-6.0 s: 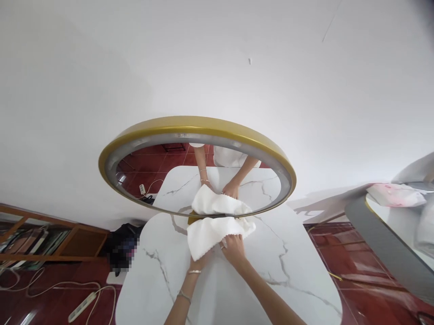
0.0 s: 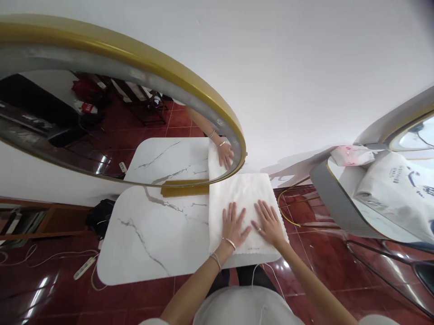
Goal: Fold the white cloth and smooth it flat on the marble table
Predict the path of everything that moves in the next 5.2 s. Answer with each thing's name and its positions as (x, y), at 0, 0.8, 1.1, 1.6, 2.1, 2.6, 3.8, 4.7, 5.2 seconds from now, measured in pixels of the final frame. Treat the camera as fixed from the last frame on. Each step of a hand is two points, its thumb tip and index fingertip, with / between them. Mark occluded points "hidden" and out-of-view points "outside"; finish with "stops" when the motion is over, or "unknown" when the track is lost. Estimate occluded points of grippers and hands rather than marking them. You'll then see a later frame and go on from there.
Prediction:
white cloth: (246, 213) (247, 226) (229, 228) (177, 235) (156, 232) (146, 220) (139, 251) (230, 233) (243, 231)
left hand: (250, 229)/(246, 210) (227, 210)/(220, 197) (209, 212)/(203, 199) (165, 222)/(159, 209) (149, 208)/(146, 198) (138, 201)/(134, 192) (122, 261)/(119, 247) (220, 235)/(217, 219) (221, 197)/(215, 191)
right hand: (253, 220)/(255, 203) (232, 254)/(224, 240) (209, 265)/(198, 251) (189, 224)/(188, 211) (163, 212)/(162, 199) (149, 201)/(150, 189) (133, 267)/(126, 258) (238, 239)/(242, 224) (250, 234)/(253, 218)

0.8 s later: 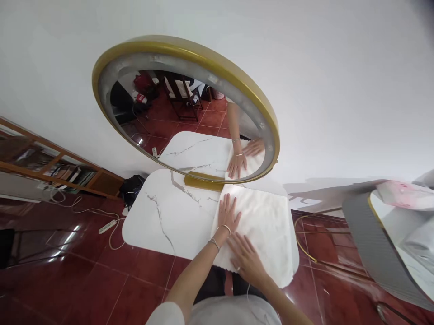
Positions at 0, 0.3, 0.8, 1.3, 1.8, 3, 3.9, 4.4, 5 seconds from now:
white cloth: (256, 233) (238, 229) (189, 219) (172, 211) (166, 199) (155, 223) (238, 234) (251, 237) (247, 248)
left hand: (239, 212)/(235, 197) (222, 208)/(219, 195) (181, 205)/(178, 192) (170, 190)/(170, 180) (163, 180)/(161, 172) (140, 226)/(141, 214) (228, 233)/(228, 217) (237, 197)/(232, 190) (236, 209)/(239, 209)
right hand: (235, 254)/(231, 238) (211, 257)/(205, 239) (202, 213)/(204, 201) (181, 196)/(183, 184) (172, 183)/(175, 173) (147, 234)/(144, 225) (244, 243)/(252, 229) (257, 242)/(265, 227) (242, 212)/(239, 207)

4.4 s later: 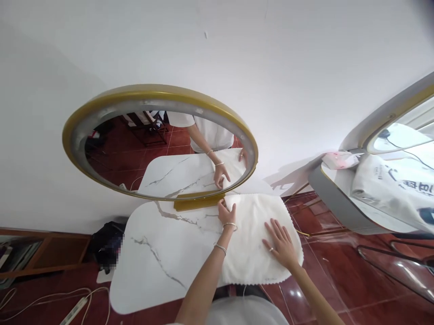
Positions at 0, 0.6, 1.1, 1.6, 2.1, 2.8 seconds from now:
white cloth: (258, 237) (260, 249) (242, 253) (223, 192) (222, 158) (216, 159)
left hand: (233, 205)/(225, 200) (238, 216)/(240, 215) (219, 224)/(213, 227) (168, 139)/(164, 147) (247, 135)/(236, 124) (240, 124)/(231, 120)
right hand: (265, 240)/(266, 223) (244, 217)/(240, 213) (278, 226)/(281, 225) (296, 177)/(291, 177) (246, 159)/(263, 140) (247, 152)/(253, 139)

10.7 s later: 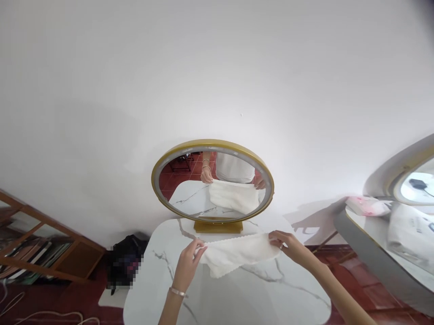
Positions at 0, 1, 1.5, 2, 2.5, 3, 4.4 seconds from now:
white cloth: (239, 252) (277, 254) (286, 261) (288, 281) (280, 278) (276, 278) (264, 249)
left hand: (205, 246)/(204, 250) (220, 215)/(219, 218) (227, 258)/(226, 263) (237, 229)/(238, 222) (253, 251)/(255, 244) (248, 240)/(240, 227) (249, 220)/(248, 221)
right hand: (272, 241)/(268, 241) (322, 219)/(327, 222) (365, 269)/(353, 271) (315, 230)/(311, 222) (294, 265)/(289, 256) (268, 254)/(267, 241) (254, 220)/(251, 218)

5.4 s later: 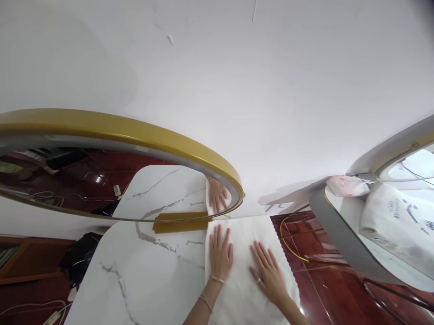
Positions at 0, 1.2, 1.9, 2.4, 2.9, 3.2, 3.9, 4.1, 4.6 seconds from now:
white cloth: (245, 269) (246, 279) (239, 277) (201, 282) (159, 278) (177, 279) (135, 260) (123, 292) (133, 308)
left hand: (229, 244)/(231, 229) (257, 324)/(252, 289) (219, 249)/(212, 233) unknown
right hand: (251, 265)/(251, 245) (253, 281)/(256, 263) (246, 259)/(248, 243) (205, 252)/(204, 236) (169, 253)/(169, 237) (185, 252)/(188, 235) (141, 239)/(146, 224) (128, 265)/(126, 257) (133, 318)/(131, 291)

